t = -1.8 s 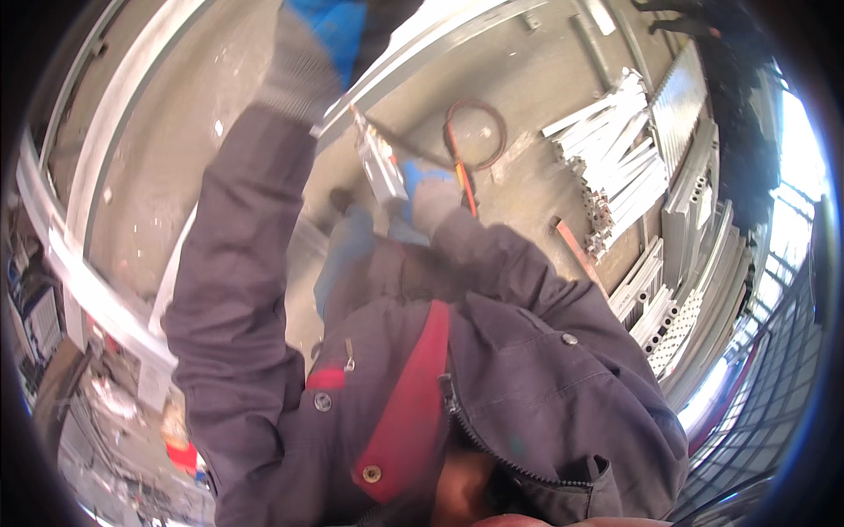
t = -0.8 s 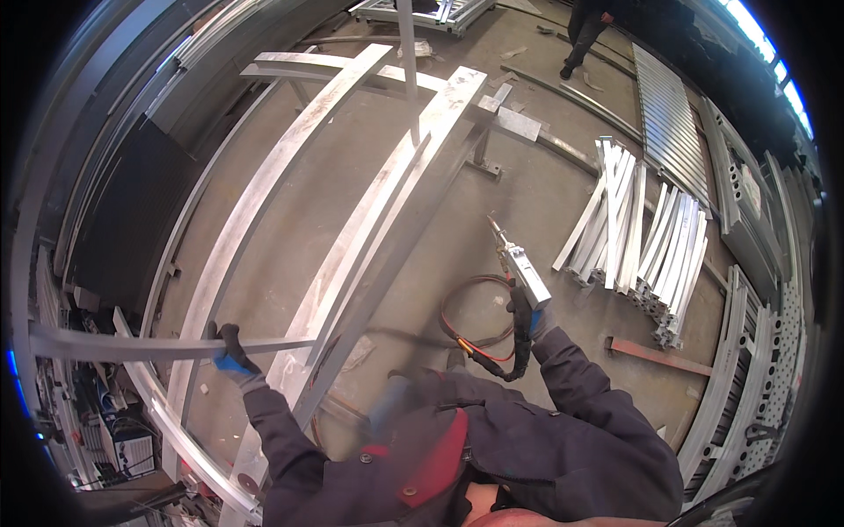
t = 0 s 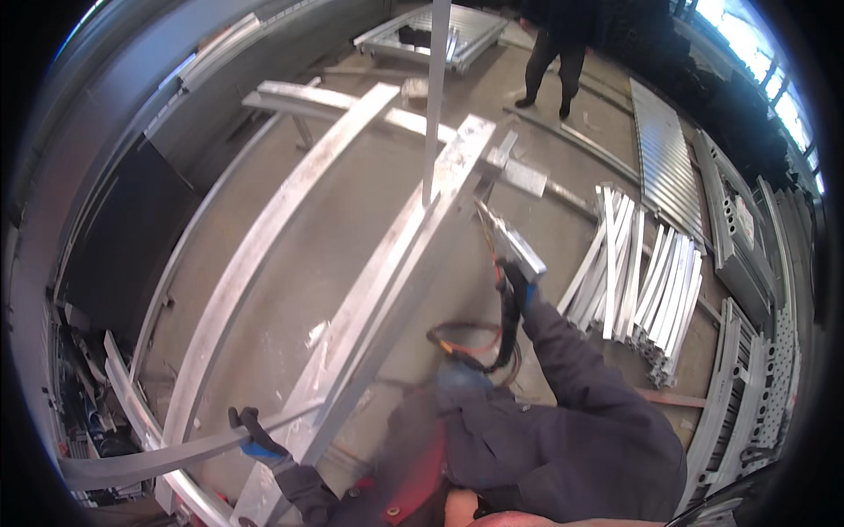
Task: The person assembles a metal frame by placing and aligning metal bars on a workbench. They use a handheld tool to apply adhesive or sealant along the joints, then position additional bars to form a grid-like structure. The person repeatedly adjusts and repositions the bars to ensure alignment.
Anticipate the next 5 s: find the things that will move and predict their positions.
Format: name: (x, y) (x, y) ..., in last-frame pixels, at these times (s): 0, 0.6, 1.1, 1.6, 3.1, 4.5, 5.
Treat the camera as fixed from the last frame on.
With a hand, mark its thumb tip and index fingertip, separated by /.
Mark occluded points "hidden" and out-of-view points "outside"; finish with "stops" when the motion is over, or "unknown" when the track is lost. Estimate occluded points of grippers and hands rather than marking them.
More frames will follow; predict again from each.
silver handheld welding gun with cable: (518, 250) (470, 226) (441, 222) (437, 222) (436, 222) (470, 127) (419, 138)
rectangular metal tube frame: (244, 237) (333, 284) (376, 308) (397, 313) (397, 312) (426, 304) (437, 309)
left hand: (246, 414)/(233, 407) (227, 429)/(220, 427) (250, 431)/(223, 436) (239, 452)/(225, 452) (247, 441)/(226, 445) (254, 458)/(230, 459) unknown
right hand: (503, 264)/(501, 263) (474, 243)/(474, 239) (453, 240)/(459, 227) (446, 239)/(455, 225) (449, 238)/(456, 224) (485, 143)/(484, 143) (430, 149)/(422, 148)

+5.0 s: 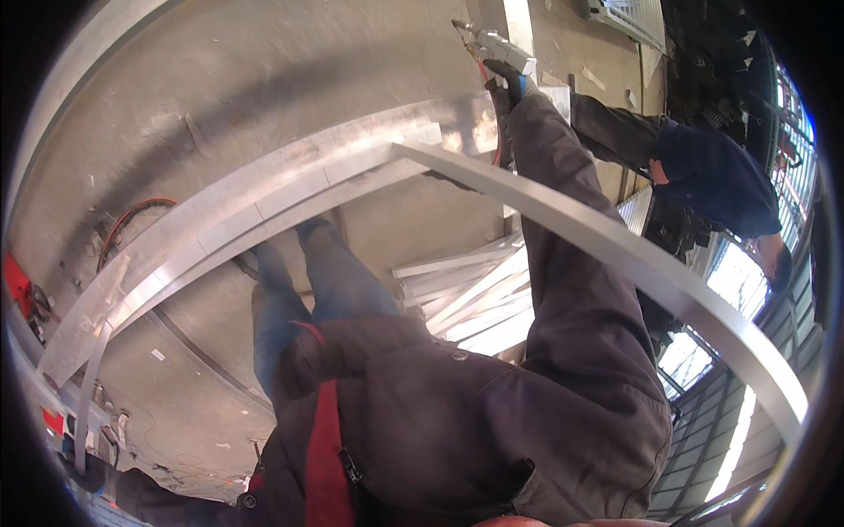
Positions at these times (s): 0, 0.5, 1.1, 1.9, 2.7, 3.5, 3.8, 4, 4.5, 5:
rectangular metal tube frame: (292, 251) (300, 253) (198, 279) (148, 91) (162, 125) (176, 121) (190, 100) (181, 99) (193, 111) (182, 135)
right hand: (495, 75)/(490, 61) (482, 78)/(488, 72) (459, 118)/(459, 124) (413, 88)/(402, 118) (364, 96)/(381, 100) (385, 211)/(386, 214) (394, 191)/(384, 192) (396, 186)/(385, 191) (417, 193)/(415, 208) (394, 175)/(411, 156)

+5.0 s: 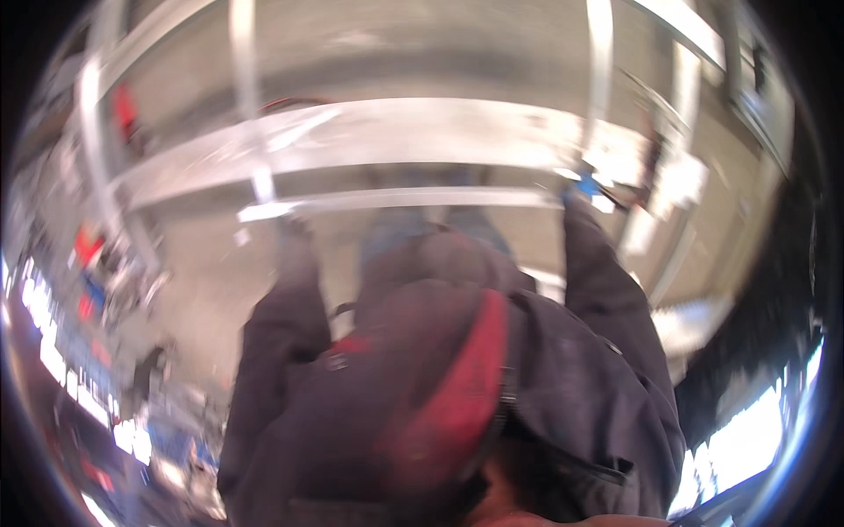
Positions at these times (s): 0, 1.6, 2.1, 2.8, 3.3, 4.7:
rectangular metal tube frame: (422, 53) (420, 22) (418, 20) (428, 19) (410, 26) (418, 22)
left hand: (279, 221)/(280, 217) (271, 168)/(251, 161) (269, 163)/(259, 153) (234, 204)/(239, 203) (256, 223)/(245, 227) (281, 206)/(296, 198)
right hand: (573, 171)/(589, 163) (579, 161)/(595, 152) (573, 156)/(587, 155) (584, 154)/(604, 153) (573, 151)/(587, 149) (590, 126)/(611, 124)

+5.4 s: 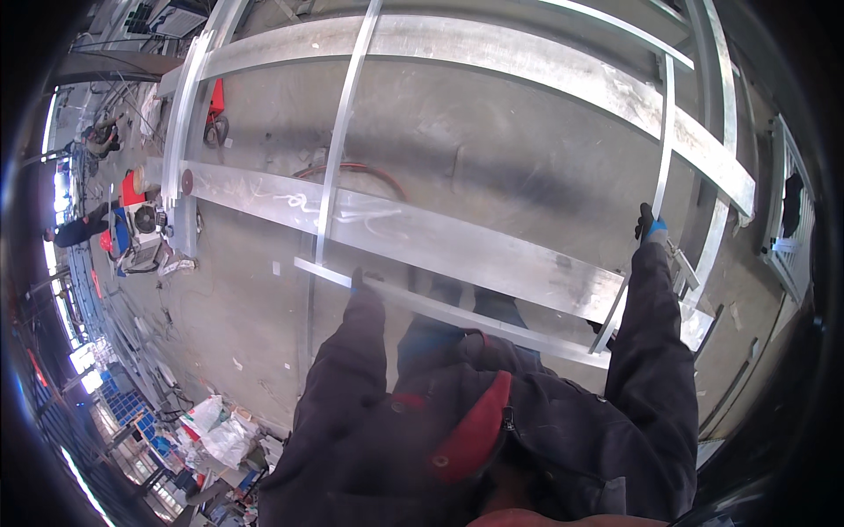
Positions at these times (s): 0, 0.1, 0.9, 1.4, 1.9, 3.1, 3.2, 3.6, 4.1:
rectangular metal tube frame: (508, 155) (515, 157) (484, 41) (708, 150) (529, 286) (432, 360) (423, 360) (396, 336) (429, 253)
left hand: (356, 267)/(365, 274) (351, 265)/(357, 271) (294, 173)/(298, 148) (174, 129)/(181, 107) (318, 153)/(313, 146) (380, 197)/(381, 189) (377, 199)/(377, 192) (360, 162)/(360, 159) (361, 130)/(361, 126)
right hand: (642, 202)/(643, 209) (651, 209)/(651, 216) (672, 406)/(672, 393) (664, 500)/(684, 476) (595, 467)/(589, 461) outside/(421, 521) outside/(418, 518) outside/(395, 517) (426, 455)/(420, 450)

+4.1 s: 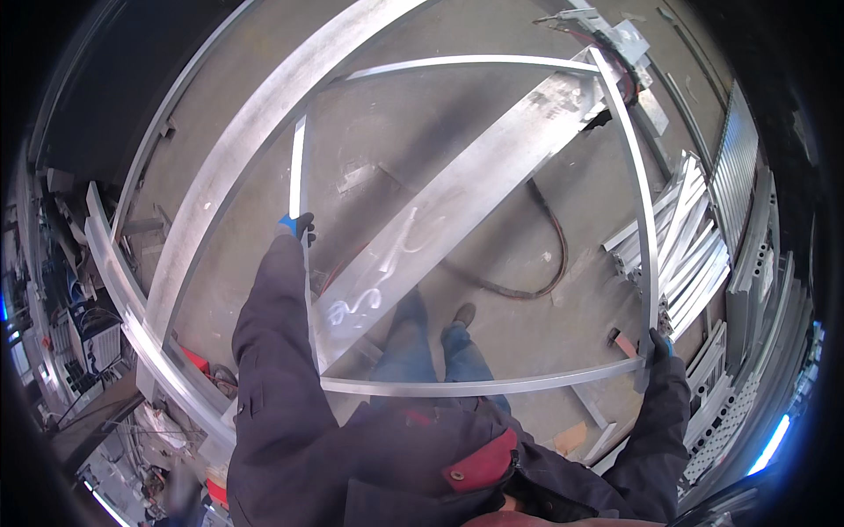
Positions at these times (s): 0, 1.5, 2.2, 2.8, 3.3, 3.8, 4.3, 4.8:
rectangular metal tube frame: (468, 211) (461, 227) (460, 228) (467, 221) (487, 239) (519, 220) (316, 131) (294, 88)
left hand: (311, 215)/(307, 216) (269, 126)/(254, 112) (271, 123)/(255, 109) (283, 155)/(259, 143) (332, 223)/(323, 225) (326, 211)/(315, 215) (147, 347)/(153, 339) (300, 342)/(303, 333)
right hand: (655, 329)/(645, 336) (639, 310)/(641, 314) (639, 308)/(641, 312) (640, 307)/(644, 311) (645, 334)/(647, 338) (660, 319)/(665, 320) (698, 121)/(710, 114) unknown

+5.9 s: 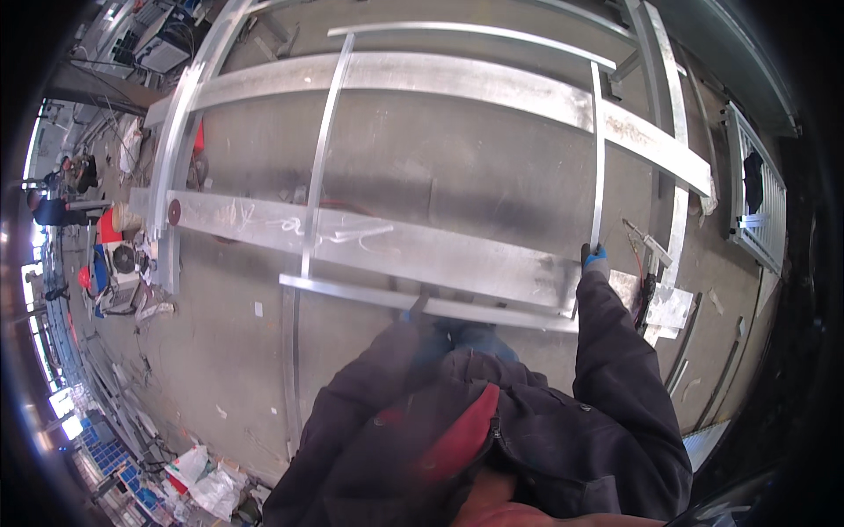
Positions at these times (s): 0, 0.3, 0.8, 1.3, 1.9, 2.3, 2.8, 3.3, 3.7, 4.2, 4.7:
rectangular metal tube frame: (458, 161) (460, 162) (455, 177) (462, 189) (454, 181) (457, 179) (459, 178) (455, 167) (449, 150) (429, 6) (382, 33)
left hand: (397, 303)/(403, 300) (377, 325)/(381, 327) (350, 305)/(360, 304) (335, 294)/(344, 297) (339, 286)/(353, 288) (337, 289)/(353, 289) (347, 284)/(357, 284) (373, 281)/(379, 280) (343, 256)/(347, 252) (211, 203)/(205, 200) (171, 73)/(179, 63)
right hand: (585, 244)/(595, 247) (572, 314)/(581, 304) (580, 325)/(588, 320) (580, 311)/(593, 307) (573, 292)/(590, 289) (574, 289)/(590, 287) (576, 287)/(591, 286) (561, 304)/(572, 300) (543, 298)/(552, 301) (691, 270)/(705, 255) (718, 346)/(715, 325)

